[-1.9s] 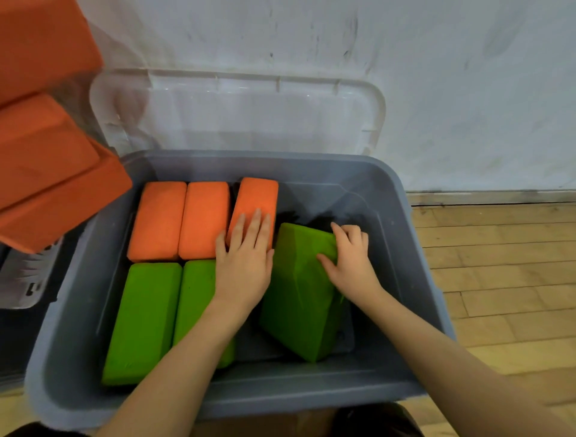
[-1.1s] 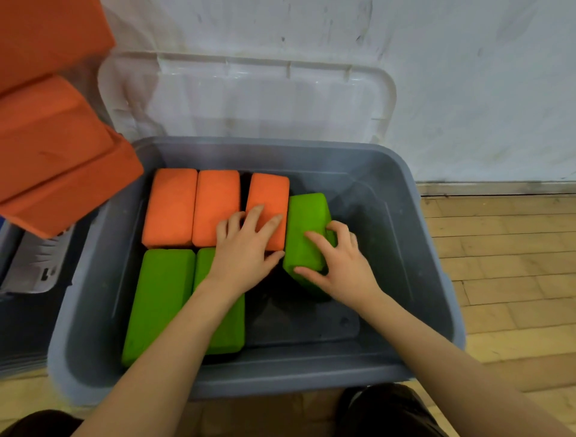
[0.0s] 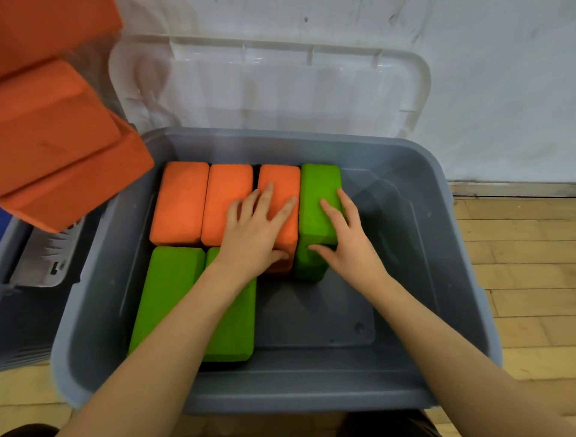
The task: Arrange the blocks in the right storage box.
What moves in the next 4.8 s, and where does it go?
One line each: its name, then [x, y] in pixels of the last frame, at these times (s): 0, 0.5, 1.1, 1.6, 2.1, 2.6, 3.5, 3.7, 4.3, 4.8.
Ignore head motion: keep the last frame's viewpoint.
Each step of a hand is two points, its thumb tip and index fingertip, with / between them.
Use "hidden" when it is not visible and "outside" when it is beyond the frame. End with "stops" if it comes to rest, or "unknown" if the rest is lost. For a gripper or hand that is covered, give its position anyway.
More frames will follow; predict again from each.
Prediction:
green foam block: [319, 212] [320, 209] [334, 217] stops
orange foam block: [278, 207] [279, 205] [288, 231] stops
orange foam block: [49, 29] [49, 29] [49, 29] [49, 29] [49, 29] hidden hidden hidden hidden [249, 209]
orange foam block: hidden hidden hidden outside outside outside outside hidden [427, 46] [376, 213]
left hand: [284, 259]/[291, 195] [281, 255]/[285, 194] [284, 236]/[277, 186] outside unknown
right hand: [310, 248]/[322, 200] [311, 254]/[314, 201] [304, 244]/[312, 200] outside unknown

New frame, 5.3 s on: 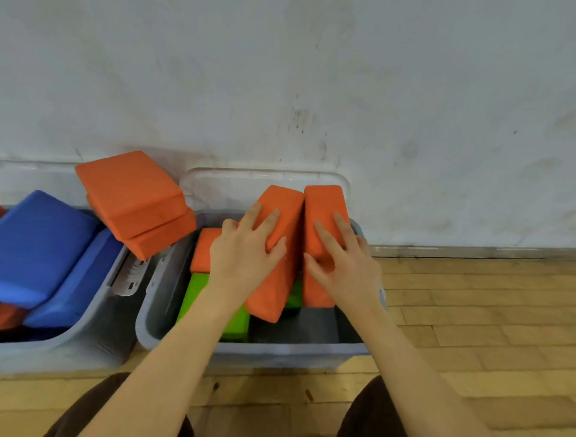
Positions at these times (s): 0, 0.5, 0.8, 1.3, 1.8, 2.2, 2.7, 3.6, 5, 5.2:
orange foam block: [273, 248] [265, 272] [268, 281] [263, 298] stops
orange foam block: [325, 241] [317, 278] [308, 285] [296, 294] [294, 306] stops
orange foam block: [131, 191] [131, 191] [131, 191] [131, 191] [131, 191] [131, 191] [131, 191] [131, 191] [67, 189] [62, 176]
orange foam block: [160, 236] [160, 236] [160, 236] [160, 236] [160, 236] [160, 236] [160, 236] [160, 236] [161, 222] [159, 214]
left hand: [283, 240]/[275, 220] [284, 266]/[265, 252] [284, 292]/[277, 264] [268, 301]/[263, 286] [273, 270]/[267, 254] [270, 282]/[265, 262] [258, 272]/[253, 256] [124, 223]/[117, 195] [95, 220]/[76, 188] [90, 207]/[67, 174]
right hand: [307, 252]/[315, 224] [308, 286]/[315, 259] [293, 304]/[302, 274] [282, 320]/[290, 293] [287, 282]/[293, 262] [284, 289]/[289, 268] [278, 281]/[285, 261] [143, 225]/[141, 191] [136, 260]/[139, 220] [134, 247]/[151, 214]

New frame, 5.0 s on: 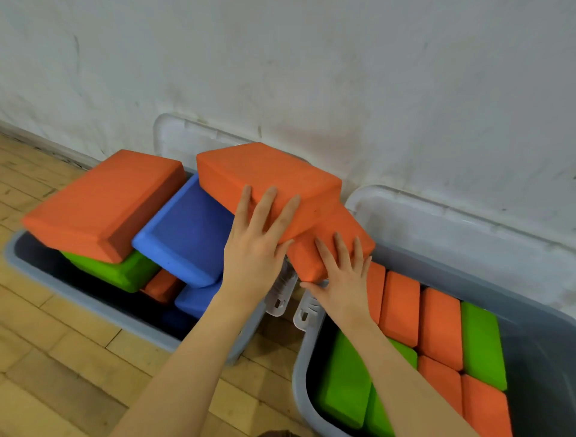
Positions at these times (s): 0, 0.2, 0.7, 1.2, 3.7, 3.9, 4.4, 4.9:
orange foam block: [268, 185] [277, 173] [426, 181] [493, 284] [559, 342] [558, 372] [558, 372] [533, 357]
orange foam block: [331, 243] [344, 240] [507, 287] outside outside outside outside outside
left hand: [290, 235]/[292, 195] [300, 223]/[300, 181] [453, 248]/[467, 184] [563, 348]/[479, 271] outside/[564, 340] [560, 401]/[542, 372] [543, 407]/[538, 377] [510, 378]/[499, 349]
right hand: [300, 284]/[317, 239] [318, 280]/[341, 241] [494, 319]/[556, 296] outside outside outside/[556, 415] [565, 427]/[565, 398] [512, 374]/[528, 350]

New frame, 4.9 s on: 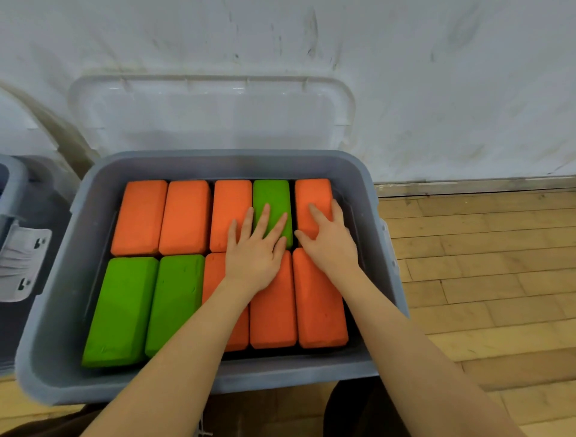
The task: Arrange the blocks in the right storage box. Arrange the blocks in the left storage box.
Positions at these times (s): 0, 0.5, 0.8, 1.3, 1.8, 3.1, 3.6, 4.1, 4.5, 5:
left hand: [284, 237]/[285, 212] [279, 240]/[280, 219] [281, 239]/[281, 215] [284, 237]/[282, 215] [233, 247]/[223, 222] outside outside outside outside outside
right hand: [297, 230]/[311, 201] [296, 228]/[302, 210] [297, 225]/[304, 205] [306, 239]/[311, 212] [277, 241]/[277, 217] outside outside outside outside outside

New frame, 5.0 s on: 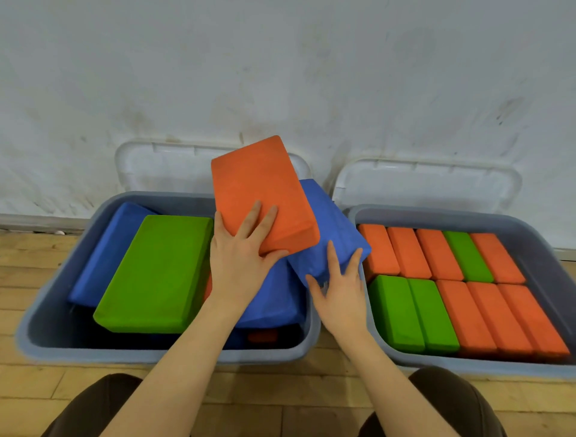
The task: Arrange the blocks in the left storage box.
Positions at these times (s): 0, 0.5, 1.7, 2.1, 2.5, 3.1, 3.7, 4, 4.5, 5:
orange foam block: [264, 198] [293, 183] [352, 201] stops
blue foam block: [328, 232] [347, 228] [292, 226] stops
green foam block: [156, 273] [156, 273] [156, 273] [156, 273] [146, 268] [125, 233] [78, 225] [15, 217] [208, 127] [338, 100]
blue foam block: [275, 297] [275, 297] [275, 297] [275, 297] [259, 272] [245, 276] [197, 268] [178, 235] [340, 154] [374, 184]
left hand: [287, 246]/[271, 206] [307, 237]/[301, 199] [299, 236]/[292, 214] [207, 310]/[189, 279] [194, 306]/[153, 271] [140, 275]/[131, 256] [94, 277]/[89, 252] [40, 272]/[37, 247] [217, 183]/[201, 157] [321, 155]/[313, 124]
right hand: [305, 274]/[334, 240] [330, 253]/[345, 225] [339, 243]/[346, 212] [250, 320]/[259, 275] [259, 323]/[259, 294] [242, 306]/[250, 280] [195, 289]/[210, 260] [163, 282]/[176, 251] [320, 198]/[331, 176] [385, 158]/[416, 116]

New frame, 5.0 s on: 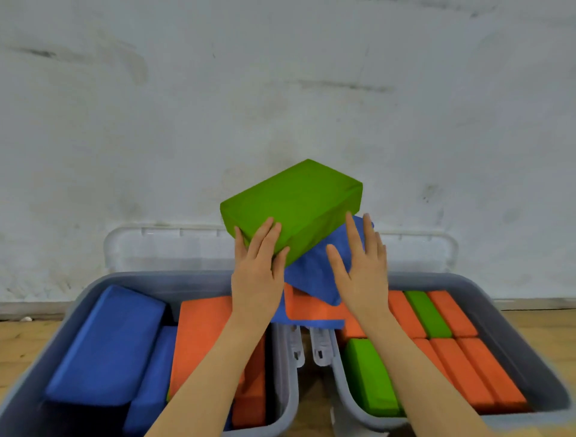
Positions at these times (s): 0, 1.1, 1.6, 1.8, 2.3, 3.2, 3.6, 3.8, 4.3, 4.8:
green foam block: [292, 207] [318, 227] [318, 227] [318, 227] [318, 227] [318, 227] [318, 227] [318, 227] hidden hidden
orange foam block: [203, 342] [203, 342] [203, 340] [186, 325] [157, 208] [340, 181] [344, 189] [344, 189] hidden hidden
left hand: [284, 245]/[277, 222] [193, 340]/[190, 330] [200, 387]/[189, 342] [182, 364]/[169, 329] [152, 255]/[138, 215] [327, 201]/[320, 168] [216, 228]/[213, 213] [177, 281]/[173, 267] [115, 376]/[92, 334] [105, 394]/[100, 345]
right hand: [330, 244]/[349, 213] [215, 331]/[217, 310] [218, 380]/[215, 348] [206, 354]/[200, 328] [192, 241]/[184, 215] [354, 201]/[360, 183] [256, 240]/[256, 218] [211, 288]/[209, 272] [142, 385]/[141, 355] [136, 433]/[150, 361]

